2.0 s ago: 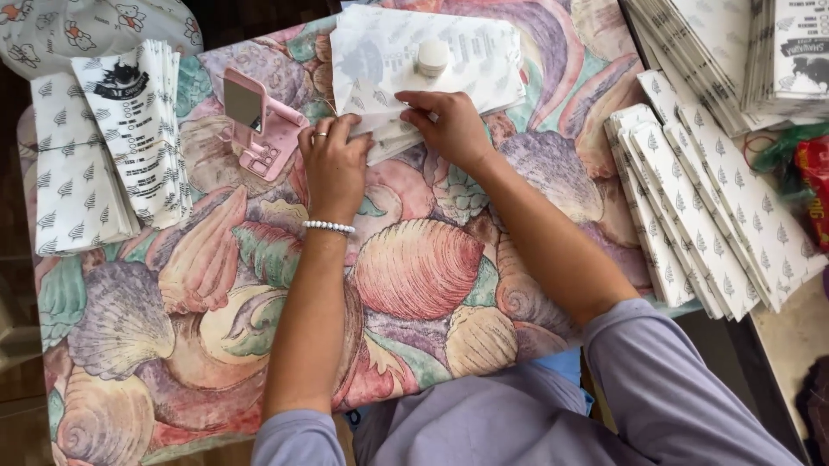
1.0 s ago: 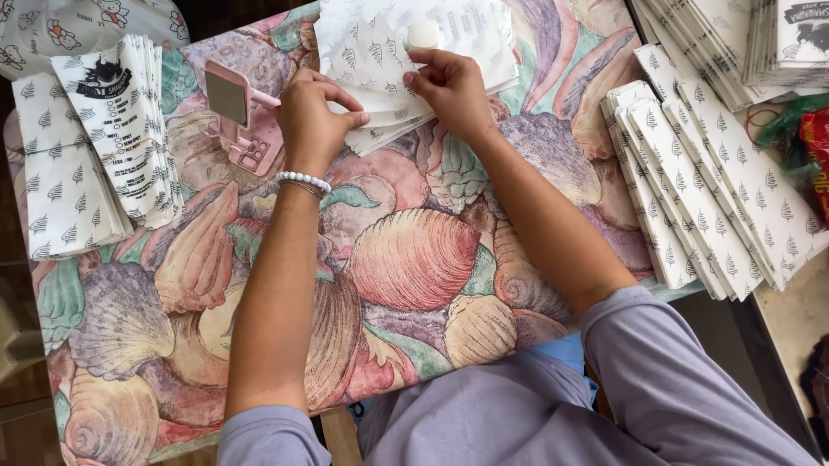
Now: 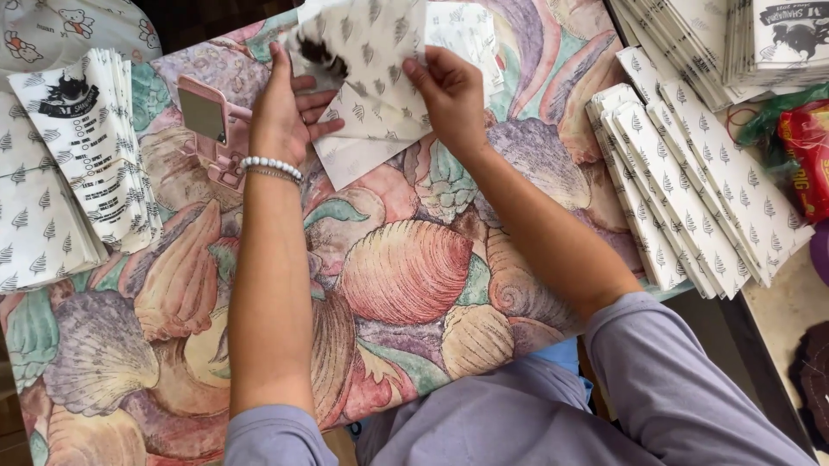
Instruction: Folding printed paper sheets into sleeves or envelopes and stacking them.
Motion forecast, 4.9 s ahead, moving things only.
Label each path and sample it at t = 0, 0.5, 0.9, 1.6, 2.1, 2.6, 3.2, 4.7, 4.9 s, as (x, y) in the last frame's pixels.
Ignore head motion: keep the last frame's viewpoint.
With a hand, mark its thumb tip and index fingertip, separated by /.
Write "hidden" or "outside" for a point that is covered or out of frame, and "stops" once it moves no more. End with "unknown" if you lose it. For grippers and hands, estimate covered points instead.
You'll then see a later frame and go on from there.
white printed paper sheet: (376, 65) (384, 82) (387, 85) (242, 270) (403, 270) (416, 284) (434, 243) (451, 277) (450, 269)
small white jar: (399, 60) (399, 60) (405, 62) (390, 96) (374, 132) stops
left hand: (276, 45)/(318, 77) (258, 4)/(280, 33) (327, 63)/(325, 71) (180, 321)/(162, 295) (340, 323)/(340, 304) (359, 294)/(352, 296) (339, 298)/(339, 286) (351, 306)/(360, 289) (346, 308)/(356, 291)
right hand: (404, 67)/(400, 61) (387, 133)/(373, 131) (395, 73)/(395, 51) (426, 202)/(378, 70) (479, 252)/(491, 222) (493, 250)/(508, 207) (501, 242)/(529, 199) (516, 260)/(543, 231) (520, 258)/(540, 232)

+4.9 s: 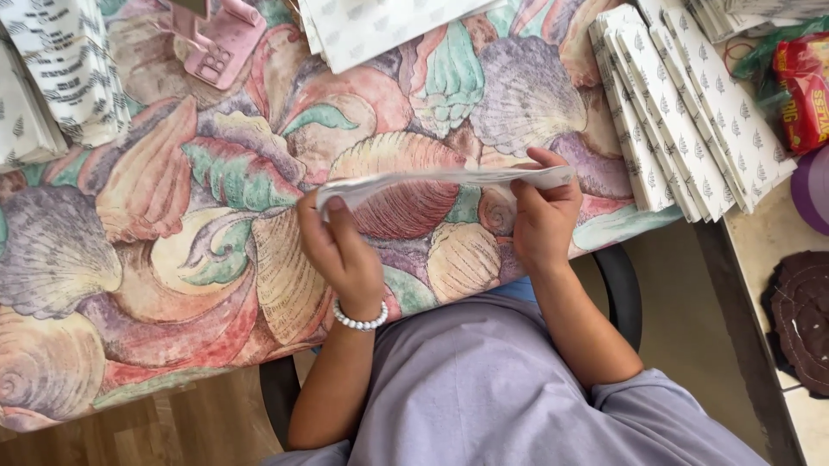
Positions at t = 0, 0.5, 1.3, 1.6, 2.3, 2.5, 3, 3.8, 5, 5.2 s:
white printed paper sheet: (440, 180) (443, 157) (420, 168) (450, 234) (454, 199) (453, 202) (449, 228) (454, 212) (464, 218) (461, 219)
left hand: (330, 206)/(342, 190) (328, 205)/(341, 195) (324, 212)/(344, 201) (346, 241)/(336, 219) (368, 161)/(373, 162) (362, 165)/(369, 165) (365, 171)/(375, 168) (327, 164)/(326, 173) (402, 201)/(400, 166) (401, 203)/(401, 164)
right hand: (511, 181)/(533, 152) (532, 193)/(595, 114) (449, 126)/(449, 125) (443, 163)/(446, 162) (429, 152)/(433, 152) (434, 153)/(437, 157) (433, 168)/(414, 166) (434, 173)/(416, 171) (503, 153)/(500, 160) (503, 164)/(478, 162)

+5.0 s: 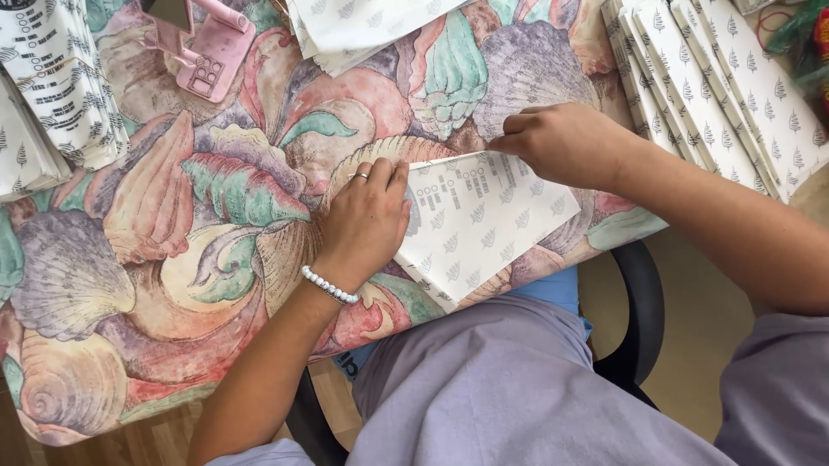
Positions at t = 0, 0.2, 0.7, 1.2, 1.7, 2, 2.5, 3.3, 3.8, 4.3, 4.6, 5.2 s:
white printed paper sheet: (473, 217) (469, 219) (468, 220) (467, 217) (466, 219) (466, 222) (461, 224) (459, 218) (454, 226) (460, 226) (466, 228) (528, 115)
left hand: (408, 203)/(403, 167) (406, 205)/(405, 165) (401, 203)/(415, 168) (400, 202)/(421, 168) (410, 206)/(428, 164) (404, 199)/(424, 164) (407, 203)/(423, 164) (407, 211)/(413, 167) (404, 208)/(404, 165) (402, 208)/(400, 168) (479, 192)/(471, 136) (457, 154)/(454, 145)
right hand: (512, 147)/(509, 153) (513, 159)/(485, 157) (515, 162)/(463, 157) (514, 166)/(462, 157) (518, 163)/(492, 158) (550, 165)/(541, 157) (465, 184)/(457, 170) (468, 179)/(467, 175) (461, 174)/(459, 168) (547, 171)/(539, 151) (554, 168)/(544, 144) (545, 144)/(567, 69)

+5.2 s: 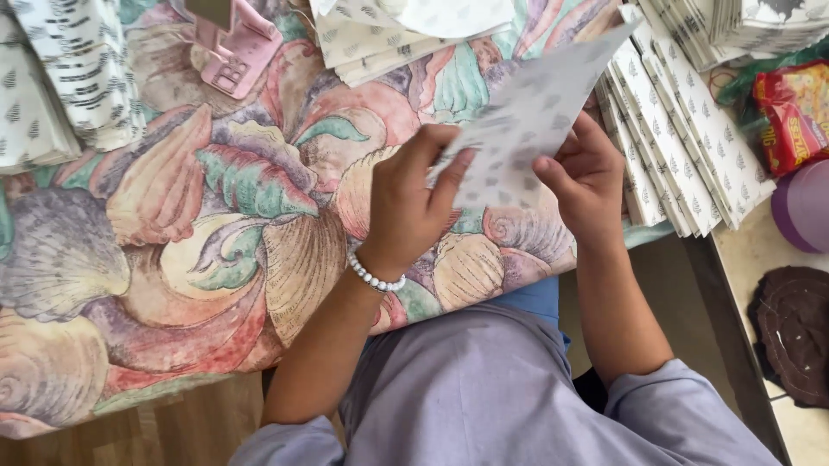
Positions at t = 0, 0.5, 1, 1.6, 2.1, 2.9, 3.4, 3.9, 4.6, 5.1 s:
white printed paper sheet: (525, 129) (442, 144) (474, 205) (460, 191) (475, 211) stops
left hand: (466, 154)/(464, 146) (432, 219)/(409, 164) (380, 203)/(379, 191) (361, 206)/(368, 197) (389, 262)/(396, 252) (396, 273)/(396, 264) (391, 268)/(390, 260) (382, 263)/(391, 246) (386, 264)/(400, 249) (399, 275)/(407, 264)
right hand: (535, 159)/(556, 98) (517, 152)/(525, 134) (463, 157)/(446, 148) (422, 225)/(421, 224) (417, 292)/(409, 280) (434, 254)/(430, 255) (461, 251)/(452, 252) (505, 236)/(497, 235) (474, 249)/(468, 249) (495, 240)/(488, 242)

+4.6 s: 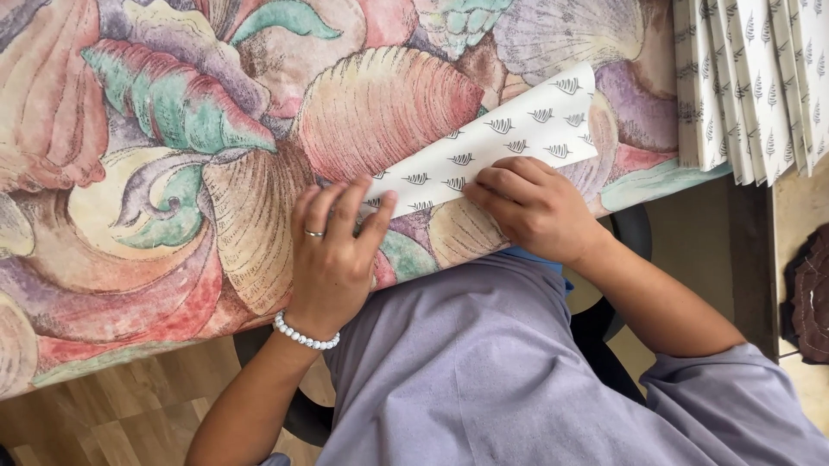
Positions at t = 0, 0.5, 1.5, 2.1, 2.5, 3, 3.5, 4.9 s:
left hand: (373, 216)/(390, 195) (389, 230)/(399, 213) (377, 218)/(390, 195) (376, 223)/(394, 185) (374, 223)/(394, 185) (380, 229)/(393, 184) (378, 247)/(419, 190) (380, 216)/(399, 180)
right hand: (485, 198)/(475, 195) (511, 186)/(502, 186) (489, 190)/(489, 190) (510, 184)/(506, 184) (513, 185)/(513, 185) (420, 181)/(402, 164) (574, 72)/(543, 70) (407, 217)/(388, 157)

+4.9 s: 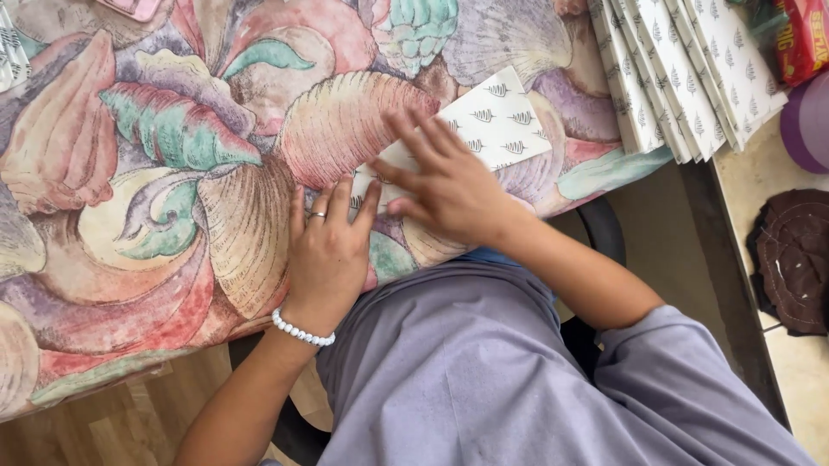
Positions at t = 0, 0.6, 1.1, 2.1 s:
left hand: (361, 220)/(376, 185) (377, 208)/(367, 181) (382, 201)/(365, 177) (400, 191)/(389, 191)
right hand: (383, 214)/(364, 165) (469, 124)/(463, 93) (456, 226)/(473, 213) (450, 172)/(463, 170)

